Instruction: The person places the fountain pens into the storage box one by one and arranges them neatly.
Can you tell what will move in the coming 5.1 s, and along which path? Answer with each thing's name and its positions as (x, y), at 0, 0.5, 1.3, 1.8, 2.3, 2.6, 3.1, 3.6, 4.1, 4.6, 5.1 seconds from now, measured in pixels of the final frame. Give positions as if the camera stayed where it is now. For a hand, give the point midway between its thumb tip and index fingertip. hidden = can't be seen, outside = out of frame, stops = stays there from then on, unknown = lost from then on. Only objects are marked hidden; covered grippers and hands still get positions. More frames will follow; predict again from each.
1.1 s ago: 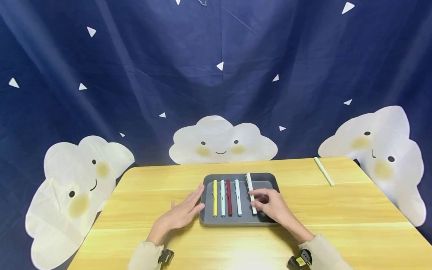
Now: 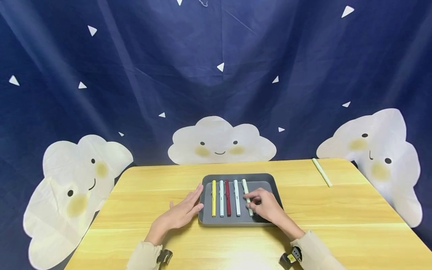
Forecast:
right hand: (245, 202) (247, 202) (260, 190) (273, 181) (288, 175) (295, 172) (310, 169) (320, 168) (321, 174) (321, 176) (327, 176)

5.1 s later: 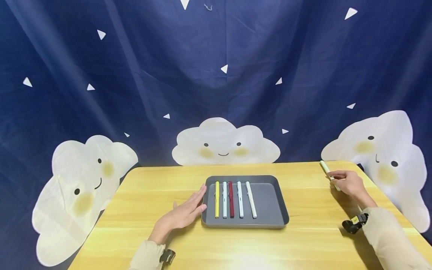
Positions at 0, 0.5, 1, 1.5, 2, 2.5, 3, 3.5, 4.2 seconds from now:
pale green fountain pen: (330, 175) (331, 175) (329, 176) (324, 176) (320, 171) (311, 171) (306, 171) (293, 174) (281, 181)
right hand: (331, 179) (331, 179) (327, 179) (322, 180) (317, 176) (310, 176) (303, 176) (290, 180) (277, 186)

